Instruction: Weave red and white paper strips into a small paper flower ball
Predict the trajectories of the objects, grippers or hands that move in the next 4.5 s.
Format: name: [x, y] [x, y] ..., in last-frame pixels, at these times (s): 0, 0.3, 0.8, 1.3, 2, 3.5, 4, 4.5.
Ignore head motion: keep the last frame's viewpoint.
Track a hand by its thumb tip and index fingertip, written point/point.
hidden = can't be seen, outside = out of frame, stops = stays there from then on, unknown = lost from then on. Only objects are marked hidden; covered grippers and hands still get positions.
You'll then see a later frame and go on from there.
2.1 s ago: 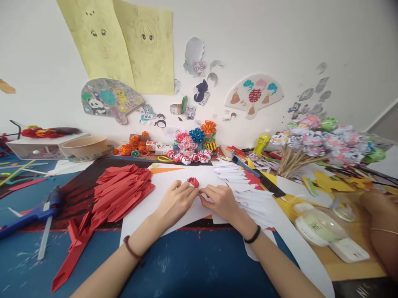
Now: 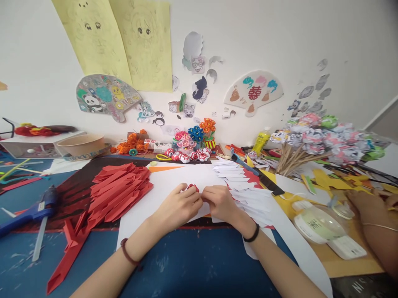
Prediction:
red and white woven paper flower ball: [194, 190] [194, 190] [202, 198] [197, 190] [194, 191] [192, 185] [191, 182] [197, 182]
left hand: [200, 201]/[195, 207] [201, 201]/[196, 207] [202, 196]/[201, 200] [195, 187]/[194, 190] [191, 184]/[189, 188] [191, 193]/[193, 194] [193, 192]/[193, 192] [192, 191]/[196, 188]
right hand: [206, 196]/[207, 205] [206, 196]/[206, 205] [207, 193]/[205, 200] [198, 195]/[201, 195] [200, 196]/[203, 203] [199, 196]/[202, 196] [199, 193]/[198, 194] [200, 190]/[199, 191]

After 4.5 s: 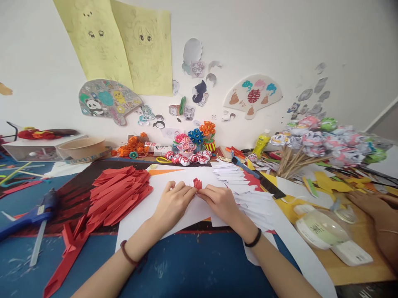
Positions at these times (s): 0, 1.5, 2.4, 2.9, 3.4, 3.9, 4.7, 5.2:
red and white woven paper flower ball: [197, 185] [196, 184] [193, 190] [192, 193] [192, 194] [193, 189] [195, 185] [196, 185]
left hand: [191, 194]/[196, 190] [194, 194]/[195, 196] [192, 189]/[192, 193] [191, 186]/[188, 193] [189, 184]/[187, 189] [183, 186]/[187, 184] [195, 195]/[196, 193] [195, 195]/[197, 193]
right hand: [200, 193]/[199, 194] [203, 194]/[198, 193] [200, 193]/[202, 191] [198, 198]/[198, 203] [199, 200]/[203, 206] [205, 189]/[210, 197] [199, 195]/[199, 194] [201, 195]/[199, 193]

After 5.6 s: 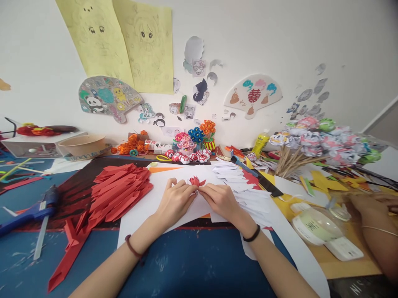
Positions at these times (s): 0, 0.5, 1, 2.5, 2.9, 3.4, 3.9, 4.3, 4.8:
red and white woven paper flower ball: [196, 183] [195, 183] [198, 184] [203, 193] [196, 184] [196, 187] [197, 191] stops
left hand: [195, 193]/[197, 190] [196, 193]/[200, 191] [195, 192]/[196, 192] [201, 195]/[200, 199] [195, 187]/[195, 190] [196, 189]/[196, 194] [192, 186]/[191, 192] stops
right hand: [202, 192]/[199, 191] [203, 192]/[199, 192] [203, 194]/[201, 197] [208, 189]/[204, 194] [198, 193]/[201, 192] [200, 194]/[203, 197] [202, 195]/[204, 201] [202, 197]/[206, 203] [203, 197]/[207, 203]

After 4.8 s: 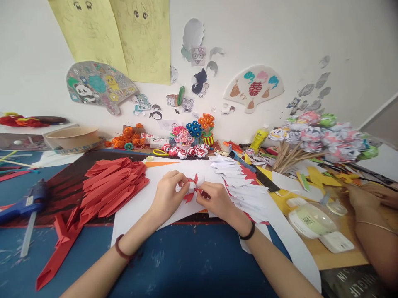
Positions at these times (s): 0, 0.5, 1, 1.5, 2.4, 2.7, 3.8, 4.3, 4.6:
red and white woven paper flower ball: [192, 187] [191, 185] [189, 180] stops
left hand: [188, 183]/[186, 188] [188, 185]/[183, 182] [194, 193]/[192, 194] [193, 189]/[195, 186] [194, 190]/[197, 187] [193, 187]/[195, 185] [193, 190]/[194, 188] [192, 190]/[194, 188] [191, 191]/[192, 193]
right hand: [200, 192]/[205, 198] [193, 192]/[204, 199] [198, 192]/[201, 195] [197, 189]/[194, 186] [199, 188]/[197, 188] [201, 188]/[199, 192] [199, 190]/[199, 195] [198, 189]/[195, 191] [198, 191]/[198, 196]

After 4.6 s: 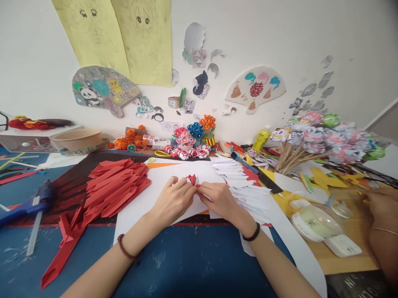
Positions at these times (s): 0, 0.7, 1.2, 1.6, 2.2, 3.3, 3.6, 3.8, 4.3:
left hand: [192, 192]/[193, 194] [194, 194]/[193, 196] [192, 190]/[193, 194] [195, 193]/[193, 197] [201, 194]/[198, 196] [190, 183]/[189, 190] [187, 180]/[185, 186] [187, 180]/[184, 186] [184, 177]/[183, 180]

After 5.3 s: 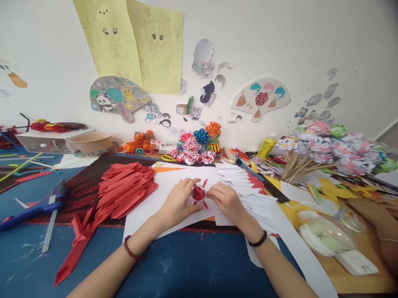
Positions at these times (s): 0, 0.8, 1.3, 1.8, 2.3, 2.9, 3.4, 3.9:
red and white woven paper flower ball: [198, 193] [202, 191] [208, 199] [208, 203] [209, 205] [211, 204] [208, 192] [199, 192]
left hand: [200, 205]/[202, 181] [191, 191]/[202, 186] [197, 194]/[205, 192] [198, 199]/[205, 196] [200, 201]/[205, 199] [201, 203]/[208, 201] [207, 202]/[202, 199] [198, 189]/[195, 190]
right hand: [209, 193]/[206, 198] [219, 182]/[214, 174] [210, 190]/[212, 190] [209, 192]/[211, 192] [207, 193]/[210, 194] [209, 190]/[212, 192] [213, 183]/[213, 186] [205, 197]/[202, 190]

